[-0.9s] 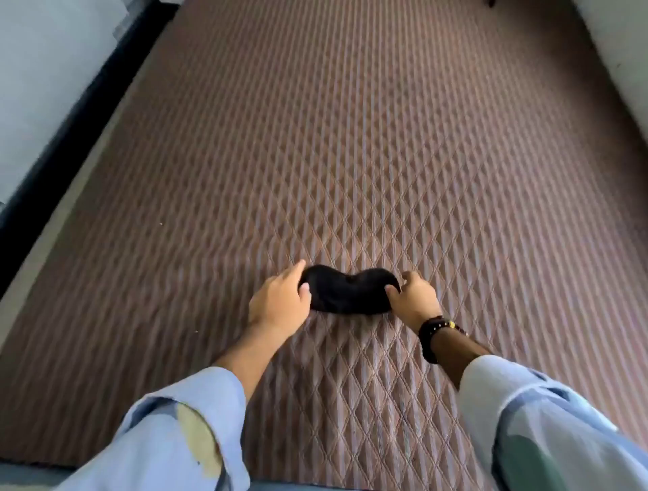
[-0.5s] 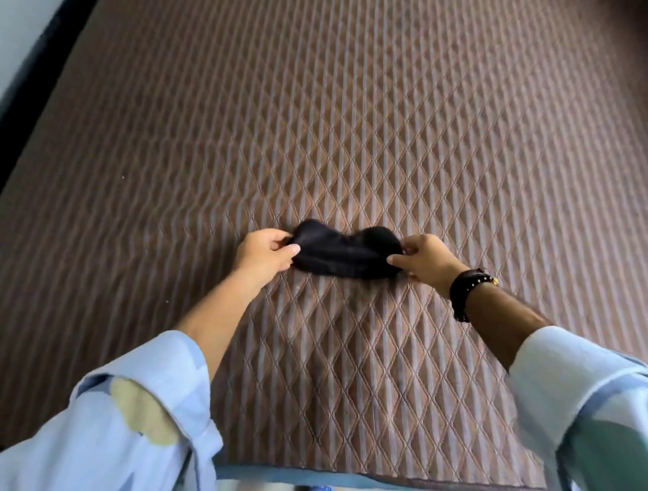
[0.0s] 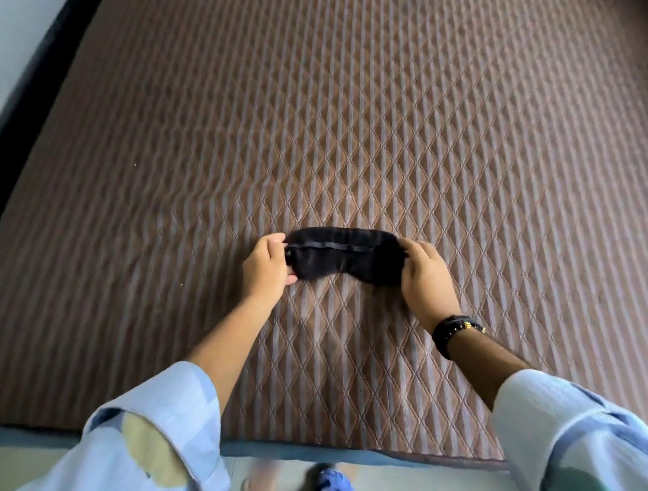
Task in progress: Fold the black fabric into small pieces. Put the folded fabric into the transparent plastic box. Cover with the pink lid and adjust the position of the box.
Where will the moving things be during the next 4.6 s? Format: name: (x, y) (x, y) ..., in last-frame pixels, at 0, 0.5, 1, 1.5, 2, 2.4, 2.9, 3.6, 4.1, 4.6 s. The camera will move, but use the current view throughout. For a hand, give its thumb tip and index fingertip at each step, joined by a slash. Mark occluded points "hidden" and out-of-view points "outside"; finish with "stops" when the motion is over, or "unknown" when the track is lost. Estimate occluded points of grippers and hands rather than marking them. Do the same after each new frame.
black fabric eye mask: (345, 253) (382, 259) (372, 258) (489, 312) hidden hidden hidden hidden hidden hidden
left hand: (276, 241)/(283, 236) (375, 247)/(371, 230) (346, 254)/(348, 232) (482, 328)/(472, 300) unknown
right hand: (408, 262)/(402, 240) (394, 256)/(398, 254) (387, 251)/(387, 257) (542, 340)/(527, 347) unknown

